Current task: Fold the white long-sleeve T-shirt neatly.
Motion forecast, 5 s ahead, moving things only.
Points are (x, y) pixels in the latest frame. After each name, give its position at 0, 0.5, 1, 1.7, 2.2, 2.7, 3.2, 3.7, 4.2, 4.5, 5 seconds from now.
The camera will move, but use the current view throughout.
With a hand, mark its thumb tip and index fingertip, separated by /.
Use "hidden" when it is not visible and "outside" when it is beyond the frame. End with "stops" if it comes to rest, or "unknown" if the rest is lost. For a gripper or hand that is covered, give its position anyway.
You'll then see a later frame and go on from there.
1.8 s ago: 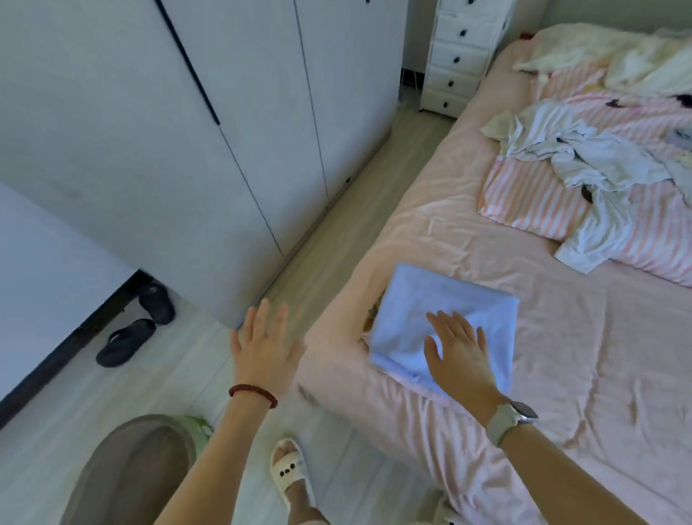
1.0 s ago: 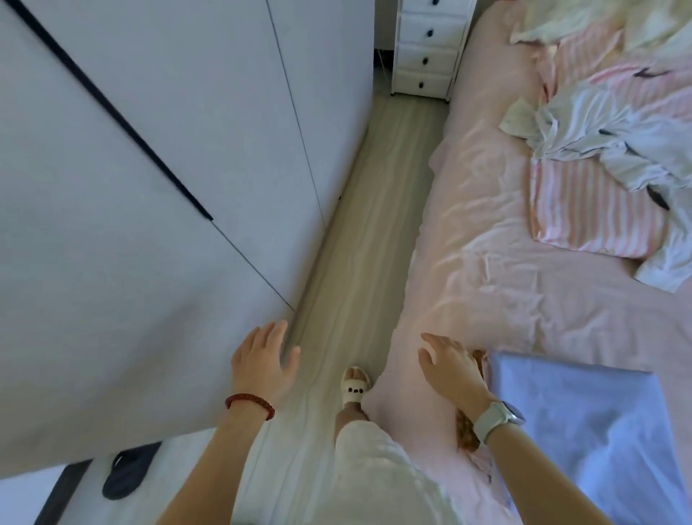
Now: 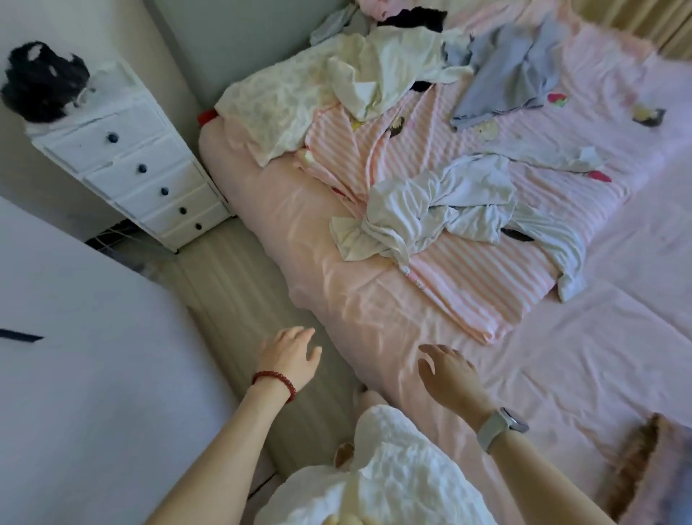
white long-sleeve T-shirt: (454, 202) (454, 202) (452, 187) (422, 187) (419, 187) (412, 190) (398, 199) (404, 201) (402, 195) (391, 184) (378, 197)
left hand: (318, 340)/(313, 321) (360, 206)/(363, 200) (406, 194)/(411, 192) (371, 191)/(386, 163) (385, 170)/(381, 177) (384, 171)/(382, 159) (329, 163)/(328, 166) (390, 217)/(391, 212) (382, 188)/(380, 188) (361, 139)/(366, 143) (361, 139)/(349, 141)
right hand: (421, 355)/(418, 338) (419, 241)/(423, 232) (433, 207)/(456, 205) (387, 225)/(400, 224) (362, 226)/(362, 231) (418, 202)/(441, 198) (364, 202)/(365, 195) (409, 212)/(405, 211) (440, 206)/(451, 195) (439, 192)/(448, 176) (422, 206)/(425, 206)

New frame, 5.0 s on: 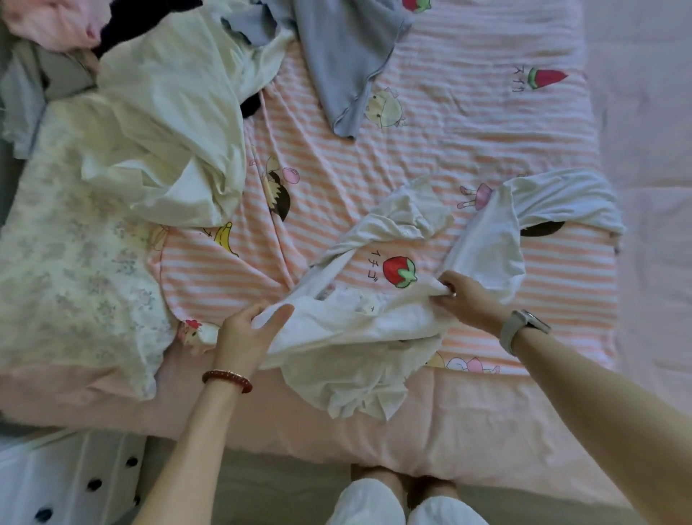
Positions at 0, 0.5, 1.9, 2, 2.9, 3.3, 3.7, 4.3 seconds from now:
white long-sleeve T-shirt: (368, 325) (446, 374) hidden hidden hidden hidden (488, 228) (434, 281)
left hand: (297, 302)/(283, 322) (298, 181)/(309, 211) unknown
right hand: (432, 293)/(439, 293) outside unknown

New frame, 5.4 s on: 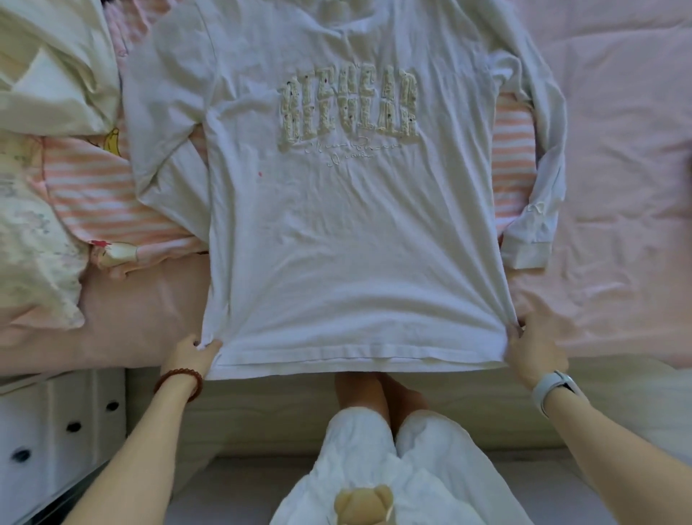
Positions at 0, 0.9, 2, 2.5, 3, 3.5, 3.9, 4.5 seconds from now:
white long-sleeve T-shirt: (351, 179) (353, 182) (348, 165) (351, 174) (410, 113) (423, 111) (453, 76) (363, 130)
left hand: (218, 341)/(205, 342) (279, 352)/(289, 347) (286, 228)/(275, 202) (473, 123)/(468, 80) (541, 56)/(559, 21) (547, 50)/(531, 58) (574, 48)/(566, 38) outside/(354, 30)
right hand: (514, 331)/(518, 329) (464, 357)/(454, 347) (393, 227)/(390, 212) (535, 175)/(545, 187) outside (675, 169)/(646, 174) outside (379, 73)/(368, 52)

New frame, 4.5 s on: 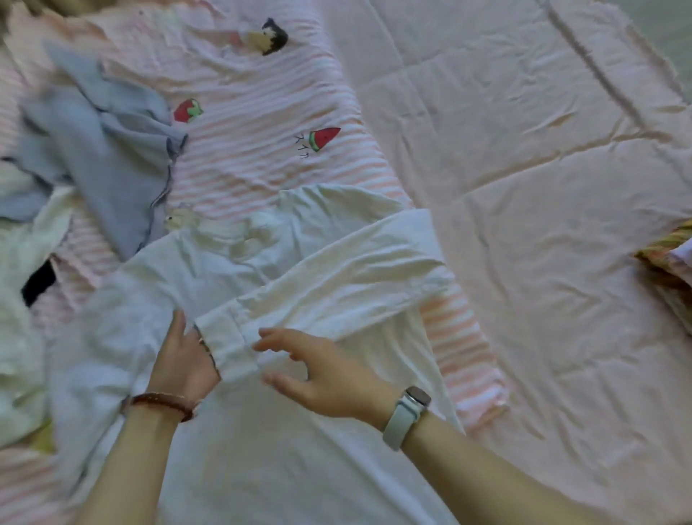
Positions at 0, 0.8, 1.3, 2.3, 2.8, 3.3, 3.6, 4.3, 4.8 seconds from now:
white long-sleeve T-shirt: (287, 373) (280, 395) (287, 391) (229, 411) (232, 409) (229, 416) (250, 411) (263, 414) (297, 401)
left hand: (195, 297)/(248, 298) (130, 459)/(132, 464) (201, 453)/(189, 425) outside (66, 517)/outside outside (133, 417)/(157, 379) (161, 329)/(173, 323) (207, 297)/(213, 288)
right hand: (268, 368)/(256, 339) (340, 338)/(344, 313) (322, 361)/(321, 325) (138, 454)/(141, 433) (139, 481)/(140, 457) (125, 474)/(115, 466) (141, 495)/(126, 477) (361, 434)/(363, 458) (441, 406)/(444, 399)

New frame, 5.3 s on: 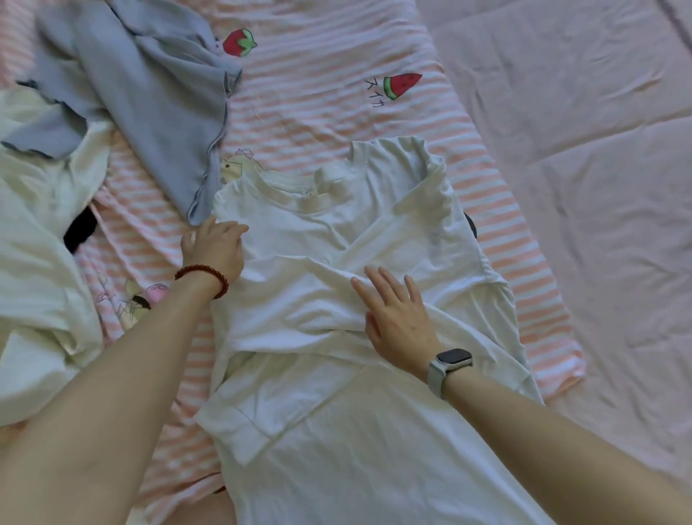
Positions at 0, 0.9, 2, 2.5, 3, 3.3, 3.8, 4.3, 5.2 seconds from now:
white long-sleeve T-shirt: (362, 352) (360, 326) (392, 444) (389, 440) (353, 306) (365, 356) (371, 356) (369, 357) (371, 362)
left hand: (233, 235)/(245, 222) (237, 204)/(215, 195) (270, 432)/(273, 407) (241, 366)/(236, 364) (145, 196)/(131, 197) (192, 350)/(191, 340) (240, 461)/(248, 452) (228, 442)/(231, 458) (238, 467)/(235, 472)
right hand: (373, 312)/(361, 282) (402, 143)/(420, 131) (483, 366)/(472, 352) (477, 293)/(484, 295) (502, 109)/(506, 100) (516, 269)/(511, 264) (541, 390)/(513, 374) (433, 414)/(402, 381) (529, 380)/(529, 370)

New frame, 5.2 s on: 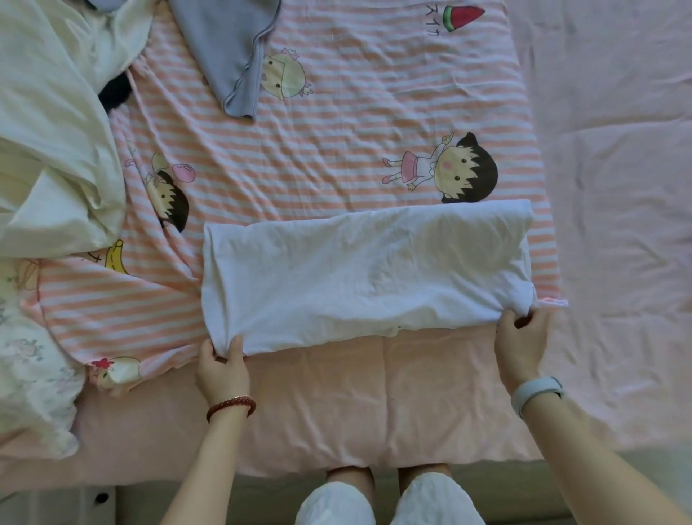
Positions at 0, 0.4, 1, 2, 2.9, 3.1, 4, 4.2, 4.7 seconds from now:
white long-sleeve T-shirt: (370, 276) (368, 274) (368, 274) (275, 283) (291, 286) (291, 286) (328, 336) (384, 393) outside
left hand: (236, 337)/(232, 340) (325, 280)/(322, 247) (269, 248)/(243, 219) (194, 304)/(234, 297) (269, 295)/(266, 265) (250, 291)/(229, 260) (272, 325)/(258, 305) (328, 372)/(315, 344) (679, 413)/(649, 366)
right hand: (508, 313)/(510, 305) (396, 277)/(388, 247) (484, 232)/(508, 203) (223, 301)/(220, 276) (332, 368)/(315, 340) (342, 332)/(334, 318) (387, 340)/(397, 308) (448, 396)/(462, 362) outside

